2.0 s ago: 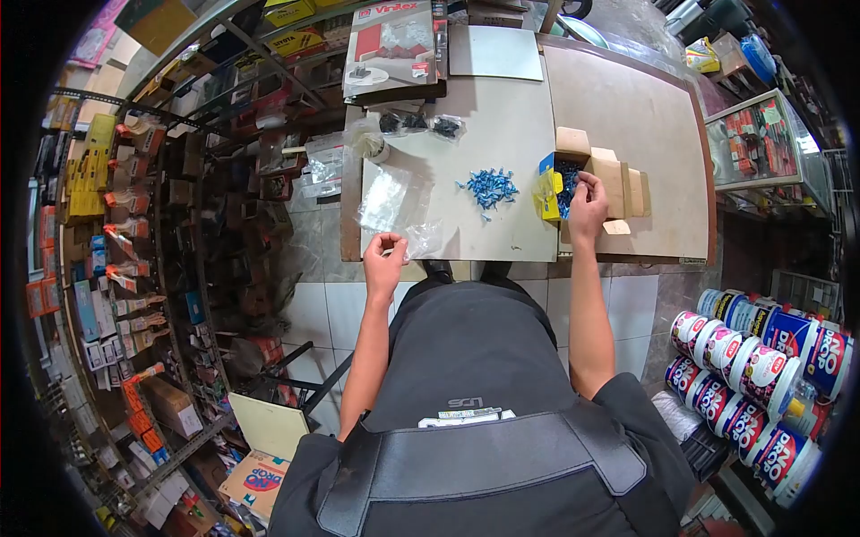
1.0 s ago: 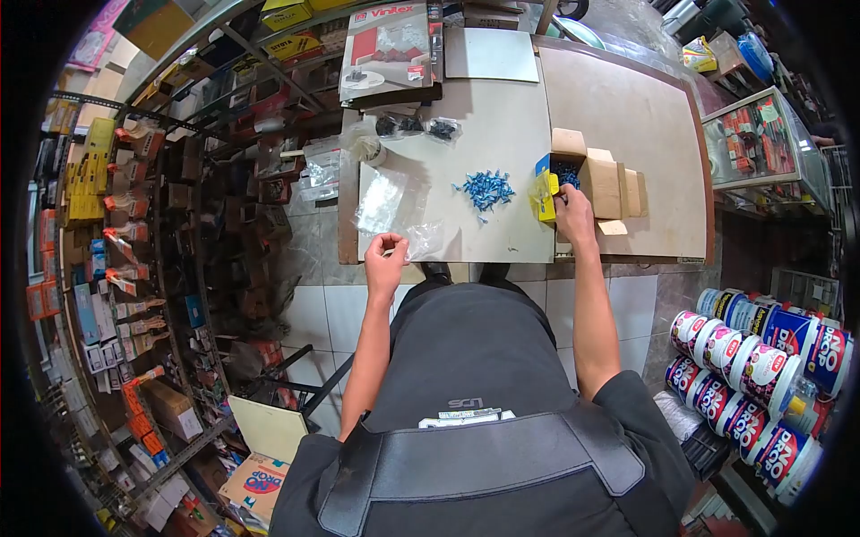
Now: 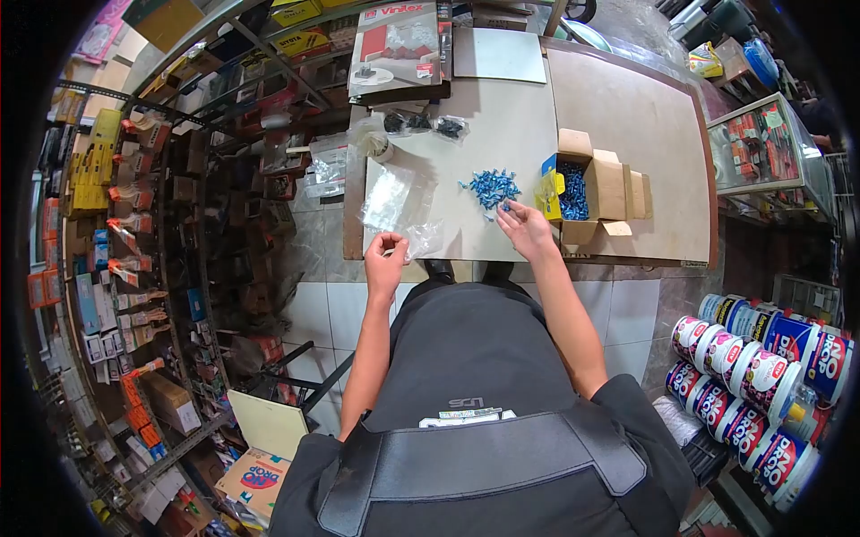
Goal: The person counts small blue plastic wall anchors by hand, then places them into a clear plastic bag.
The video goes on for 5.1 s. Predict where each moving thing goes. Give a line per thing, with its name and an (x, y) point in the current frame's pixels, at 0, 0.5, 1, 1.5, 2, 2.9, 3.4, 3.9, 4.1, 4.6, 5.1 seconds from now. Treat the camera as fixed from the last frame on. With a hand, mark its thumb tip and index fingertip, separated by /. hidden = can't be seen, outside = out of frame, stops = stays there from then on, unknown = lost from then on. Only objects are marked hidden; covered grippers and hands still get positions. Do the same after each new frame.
small clear plastic bag: (425, 239) (422, 241) (427, 241) (428, 240) (429, 239) (429, 236) (426, 238) (433, 237) (444, 238) (439, 239) (425, 237)
pinch of blue wall anchors: hidden hidden hidden hidden (577, 196) (545, 193) (511, 202) hidden hidden hidden hidden
right hand: (519, 206)/(504, 200) (553, 189)/(551, 174) (565, 207)/(567, 195) (563, 208)/(571, 204) (573, 193)/(578, 194) (555, 189)/(543, 181) (518, 202)/(513, 195) (497, 200)/(495, 197) (454, 228)/(464, 218) (439, 240)/(452, 220) (435, 237)/(435, 220)

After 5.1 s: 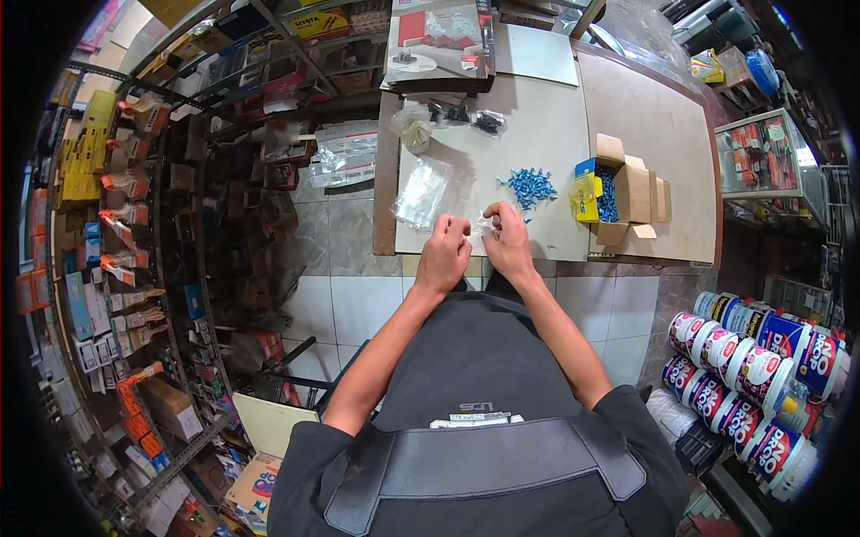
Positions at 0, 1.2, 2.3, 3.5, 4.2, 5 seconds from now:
small clear plastic bag: (478, 235) (502, 233) (502, 222) (490, 224) stops
left hand: (465, 240)/(466, 229) (493, 246)/(499, 234) (492, 229)/(488, 218) stops
right hand: (488, 234)/(489, 217) (510, 234)/(516, 222) (543, 223)/(541, 214) (507, 227)/(504, 209) (528, 211)/(528, 199) (520, 203)/(520, 197)

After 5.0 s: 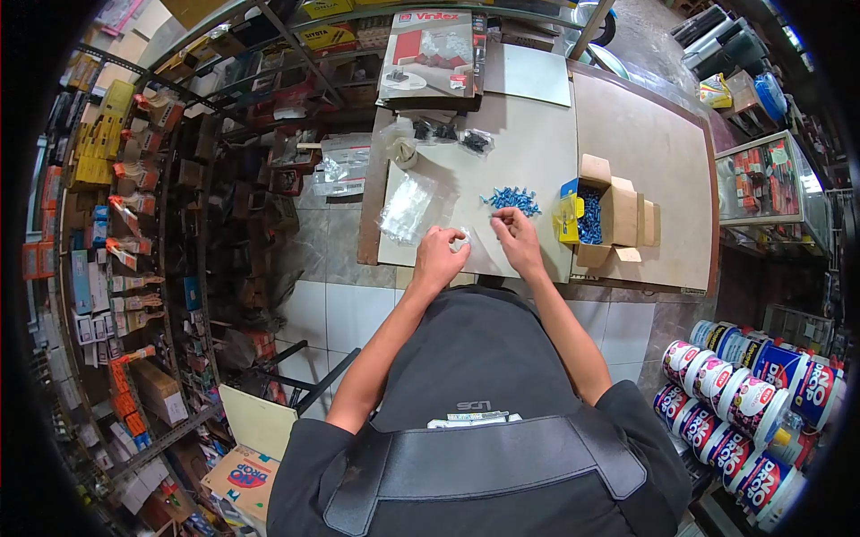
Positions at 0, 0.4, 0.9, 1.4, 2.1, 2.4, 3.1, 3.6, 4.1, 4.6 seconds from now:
pinch of blue wall anchors: hidden hidden hidden (508, 222) (513, 227) (475, 231) hidden hidden hidden hidden
right hand: (496, 220)/(497, 215) (474, 241)/(473, 234) (502, 222)/(498, 215) (510, 230)/(512, 216) (505, 225)/(510, 215) (479, 238)/(482, 225) (501, 229)/(499, 214) (501, 223)/(507, 211) (507, 225)/(508, 217) (482, 245)/(480, 234)

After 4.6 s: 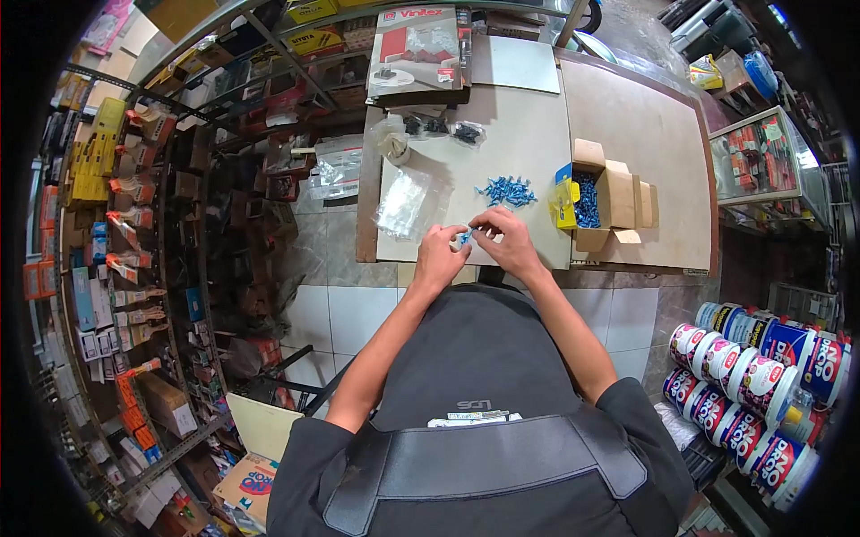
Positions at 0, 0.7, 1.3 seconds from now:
right hand: (479, 234)/(476, 223) (503, 217)/(504, 202) (495, 212)/(497, 204)

